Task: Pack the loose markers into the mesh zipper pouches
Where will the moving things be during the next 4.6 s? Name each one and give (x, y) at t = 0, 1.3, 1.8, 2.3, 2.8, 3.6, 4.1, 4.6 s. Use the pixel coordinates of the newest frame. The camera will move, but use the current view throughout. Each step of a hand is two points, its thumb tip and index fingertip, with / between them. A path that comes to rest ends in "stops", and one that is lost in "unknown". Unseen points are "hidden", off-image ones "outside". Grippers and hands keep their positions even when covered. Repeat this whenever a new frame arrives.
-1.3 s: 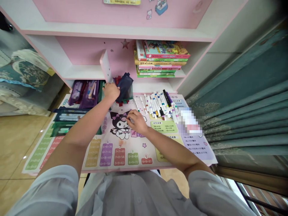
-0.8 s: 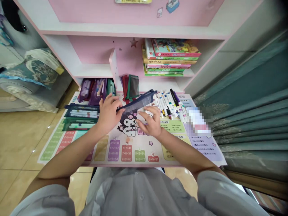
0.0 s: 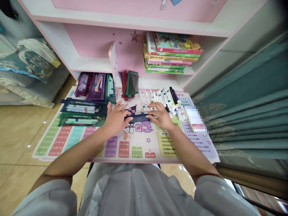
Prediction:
left hand: (130, 117)/(129, 117) (142, 114)/(141, 116) (139, 114)/(138, 118) (137, 114)/(137, 118) (135, 114)/(135, 118) (132, 116)/(132, 120) (130, 115)/(130, 120) (129, 115)/(128, 120)

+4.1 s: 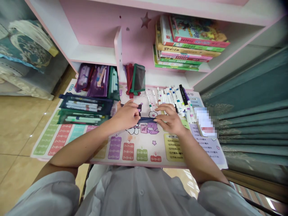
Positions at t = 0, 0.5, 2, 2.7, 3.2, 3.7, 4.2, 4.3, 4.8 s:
navy mesh zipper pouch: (141, 120) (139, 120) (136, 120) (135, 119) (135, 118) (135, 118) (136, 118) (137, 118) (133, 121)
left hand: (137, 116)/(136, 122) (135, 116)/(134, 121) (127, 115)/(123, 119) (122, 115)/(119, 118) (117, 111)/(115, 116) (115, 111)/(112, 114) (114, 110)/(111, 113) (114, 110)/(111, 113) (126, 116)/(123, 116)

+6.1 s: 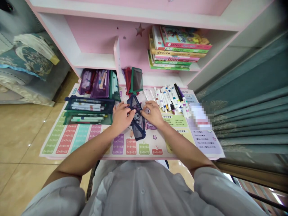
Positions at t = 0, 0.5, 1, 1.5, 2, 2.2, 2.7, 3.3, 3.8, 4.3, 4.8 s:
white marker with green band: (147, 96) (147, 96) (146, 97) (138, 109) hidden hidden hidden (138, 115) (138, 115) hidden hidden
white marker: (152, 95) (152, 95) (152, 95) (152, 95) (152, 95) (152, 95) (152, 95) (149, 95) (139, 103) (137, 109) (137, 110)
right hand: (141, 111)/(143, 111) (147, 102)/(150, 101) (148, 104)/(149, 106) (141, 118)/(143, 121) (133, 117)/(135, 119) (138, 107)/(139, 111) (152, 100)/(154, 99) (150, 100)/(151, 102) (141, 110)/(144, 113) (137, 114)/(139, 116) (139, 103)/(141, 104)

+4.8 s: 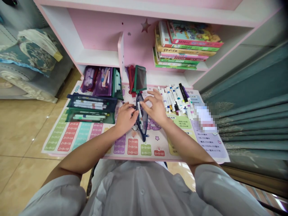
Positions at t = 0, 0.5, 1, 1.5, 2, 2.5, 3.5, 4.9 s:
white marker: (160, 92) (160, 92) (157, 92) (151, 92) (142, 108) (140, 108) (140, 112) hidden
white marker: hidden hidden hidden hidden hidden hidden (163, 95) (139, 110)
right hand: (142, 103)/(144, 104) (159, 98)/(160, 97) (159, 99)/(160, 98) (153, 101)/(153, 103) (144, 113)/(146, 118) (140, 114)/(141, 115) (163, 100)/(166, 97) (139, 109)/(142, 111)

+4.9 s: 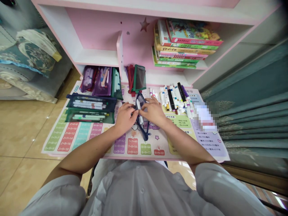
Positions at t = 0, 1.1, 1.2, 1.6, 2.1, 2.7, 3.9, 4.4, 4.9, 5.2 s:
white marker with magenta band: hidden (152, 92) (151, 92) (141, 104) (140, 107) (141, 111) hidden hidden hidden hidden
white marker with red band: hidden hidden hidden hidden hidden (156, 100) (143, 103) (140, 109) (140, 111) (140, 111)
right hand: (139, 109)/(142, 111) (152, 99)/(152, 101) (151, 99)/(151, 102) (141, 111)/(145, 114) (138, 113)/(142, 114) (159, 99)/(159, 99) (142, 110)/(145, 113) (142, 111)/(144, 113) (157, 102)/(160, 102) (155, 103)/(158, 102)

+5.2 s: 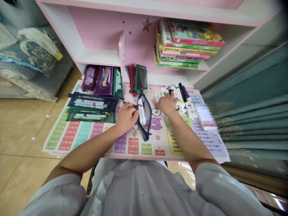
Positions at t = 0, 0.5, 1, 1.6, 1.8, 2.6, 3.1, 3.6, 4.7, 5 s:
white marker with blue band: (157, 98) (152, 103) (143, 113) (142, 112) (142, 112) (142, 112) hidden hidden hidden hidden
white marker: hidden hidden hidden hidden (162, 93) (158, 96) (145, 111) stops
right hand: (156, 103)/(159, 102) (151, 104)/(152, 106) (142, 112)/(145, 114) (149, 101)/(151, 104) (161, 97)/(162, 98) (156, 101)/(157, 101) (144, 109)/(146, 111) (150, 101)/(152, 104) (158, 101)/(163, 99) (157, 101)/(159, 101)

